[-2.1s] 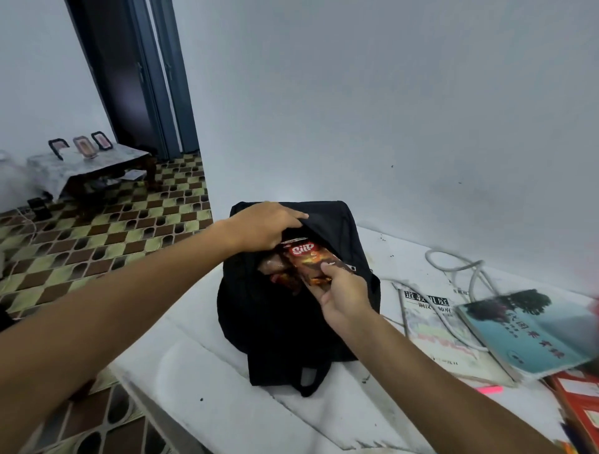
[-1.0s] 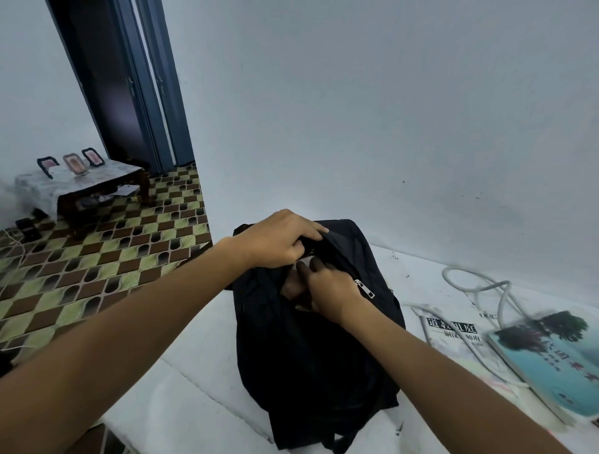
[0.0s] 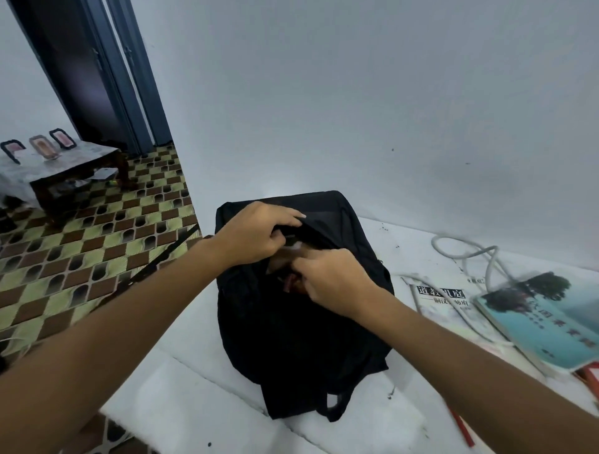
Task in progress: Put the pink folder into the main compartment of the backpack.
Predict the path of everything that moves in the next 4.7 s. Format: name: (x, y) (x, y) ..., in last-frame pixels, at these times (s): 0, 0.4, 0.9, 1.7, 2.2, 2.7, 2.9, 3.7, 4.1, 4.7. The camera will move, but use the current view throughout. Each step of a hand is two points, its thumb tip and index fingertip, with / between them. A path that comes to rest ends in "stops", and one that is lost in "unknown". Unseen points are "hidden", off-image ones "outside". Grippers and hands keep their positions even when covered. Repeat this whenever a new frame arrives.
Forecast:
black backpack: (299, 307) (299, 305) (292, 292) (284, 265) (284, 265) (284, 265) (284, 265) (284, 265) (284, 265) (283, 288)
teal book with tree cover: (545, 318) (545, 318) (545, 318) (545, 318) (547, 308) (538, 303) (537, 313) stops
left hand: (276, 233)/(298, 224) (276, 259)/(302, 233) (277, 304)/(293, 297) (516, 297)/(525, 300) outside (587, 334)/(581, 310) outside (542, 303)/(526, 289) (356, 280)/(355, 275) (375, 293)/(360, 295)
right hand: (307, 271)/(300, 269) (357, 266)/(362, 265) (368, 290)/(375, 296) (586, 326)/(580, 312) outside outside outside outside (419, 287)/(411, 264) (379, 290)/(370, 296)

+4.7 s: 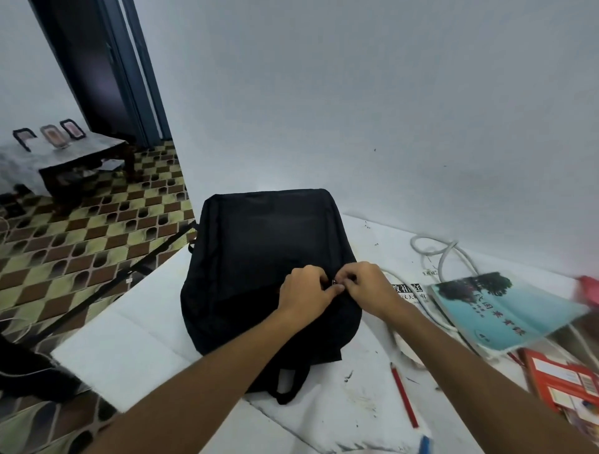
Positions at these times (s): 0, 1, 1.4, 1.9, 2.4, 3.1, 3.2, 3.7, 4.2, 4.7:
black backpack: (270, 281) (282, 282) (279, 280) (278, 280) (284, 283) (287, 292) (290, 288) (429, 281) stops
pink plastic folder: (591, 290) (591, 290) (591, 290) (591, 290) (591, 290) (591, 290) (591, 290) (591, 290) outside outside
left hand: (341, 284)/(329, 285) (229, 284)/(219, 291) (260, 326)/(257, 299) (277, 308)/(273, 293) (274, 192)/(263, 204) (285, 218)/(285, 219) (292, 242)/(292, 239) (481, 294)/(474, 274) outside outside
right hand: (347, 281)/(338, 287) (349, 271)/(347, 265) (322, 302)/(305, 279) (316, 288)/(313, 288) (304, 264)/(296, 257) (329, 316)/(323, 310) (354, 315)/(347, 308) (541, 325)/(528, 311) outside outside

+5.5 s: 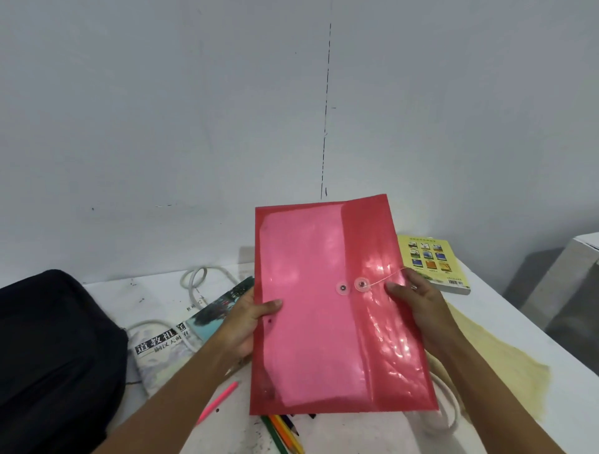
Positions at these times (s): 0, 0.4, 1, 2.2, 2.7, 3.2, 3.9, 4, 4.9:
pink plastic folder: (334, 309) (312, 307) (293, 335) (329, 368) (300, 382) (251, 395) (236, 403) (237, 402) (241, 407)
left hand: (285, 306)/(285, 287) (257, 309)/(258, 294) (287, 367)/(282, 348) (310, 309)/(306, 282) (277, 315)/(287, 304) (209, 353)/(224, 330) (173, 392)/(182, 365) (171, 393)/(180, 366) (170, 400)/(171, 371)
right hand: (384, 287)/(380, 269) (378, 264)/(376, 251) (306, 282)/(298, 278) (312, 318)/(321, 330) (300, 315)/(297, 320) (255, 338)/(245, 349) (229, 362)/(222, 361) (230, 371)/(225, 373) (200, 366)/(195, 369)

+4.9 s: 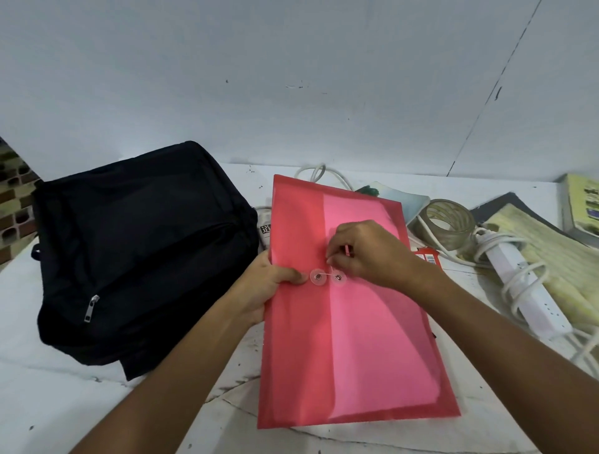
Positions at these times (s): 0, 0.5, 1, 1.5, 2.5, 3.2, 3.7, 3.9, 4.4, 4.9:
pink plastic folder: (348, 304) (345, 296) (344, 301) (345, 296) (347, 319) (344, 321) (332, 312) (327, 300) (339, 300) (328, 296)
left hand: (307, 280)/(308, 256) (308, 273)/(306, 250) (304, 277)/(304, 253) (305, 273)/(305, 253) (291, 263)/(315, 272) (283, 257)/(300, 259) (281, 263)/(292, 266) (274, 258)/(283, 260) (289, 260)/(296, 258) (279, 259)/(285, 259)
right hand: (332, 259)/(328, 261) (349, 295)/(355, 298) (344, 262)/(339, 267) (350, 290)/(352, 290) (301, 274)/(292, 278) (295, 268)/(298, 260) (325, 258)/(321, 261) (341, 268)/(339, 274) (318, 274)/(322, 279) (337, 267)/(338, 272)

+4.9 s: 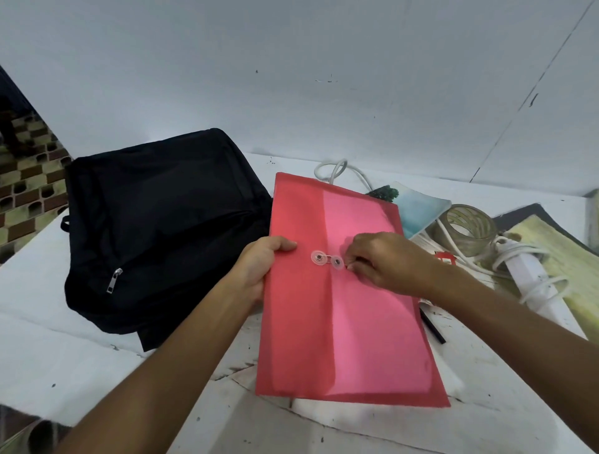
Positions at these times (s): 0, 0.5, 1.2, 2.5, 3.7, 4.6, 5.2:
black backpack: (166, 234) (166, 234) (166, 234) (166, 234) (162, 237) (141, 250) (153, 227)
pink plastic folder: (342, 290) (348, 287) (342, 270) (292, 249) (358, 252) (318, 303) (291, 325)
left hand: (296, 249)/(302, 250) (301, 247)/(304, 248) (291, 234)/(302, 233) (161, 258)/(183, 233) (190, 262)/(176, 224) (131, 183)/(124, 172) (141, 177)/(123, 127)
right hand: (353, 262)/(354, 267) (340, 285)/(334, 288) (408, 211)/(439, 179) (369, 247)/(353, 226) (398, 303)/(409, 267) (391, 344)/(385, 296) (356, 345)/(350, 331)

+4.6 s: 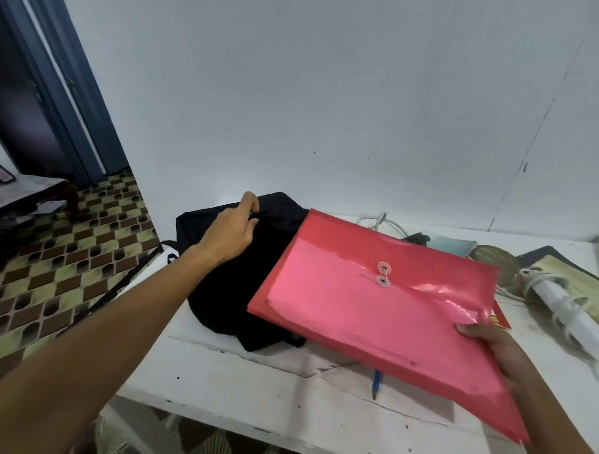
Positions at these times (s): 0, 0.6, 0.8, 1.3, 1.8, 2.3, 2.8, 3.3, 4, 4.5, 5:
black backpack: (248, 270) (255, 252) (258, 260) (257, 256) (258, 254) (258, 252) (259, 244) (257, 240) (274, 271) (268, 278) (265, 281)
pink plastic folder: (388, 307) (377, 314) (374, 312) (393, 328) (387, 328) (357, 298) (341, 271) (298, 279) (274, 274) (266, 287) (271, 304)
left hand: (254, 220)/(253, 212) (262, 215)/(252, 184) (242, 252)/(228, 215) (279, 291)/(260, 252) (245, 281)/(255, 232) (239, 244)/(257, 210) (241, 218)/(262, 195) (238, 217)/(257, 195) (245, 233)/(267, 206) (244, 257)/(260, 230) (267, 269)/(250, 239)
right hand: (454, 330)/(441, 300) (432, 320)/(423, 317) (432, 322)/(422, 315) (455, 331)/(447, 311) (449, 333)/(432, 318) (403, 298)/(394, 283) (375, 286)/(379, 262) (329, 297)/(334, 278) (283, 282)/(293, 257) (257, 301)/(261, 298) (286, 315)/(293, 297)

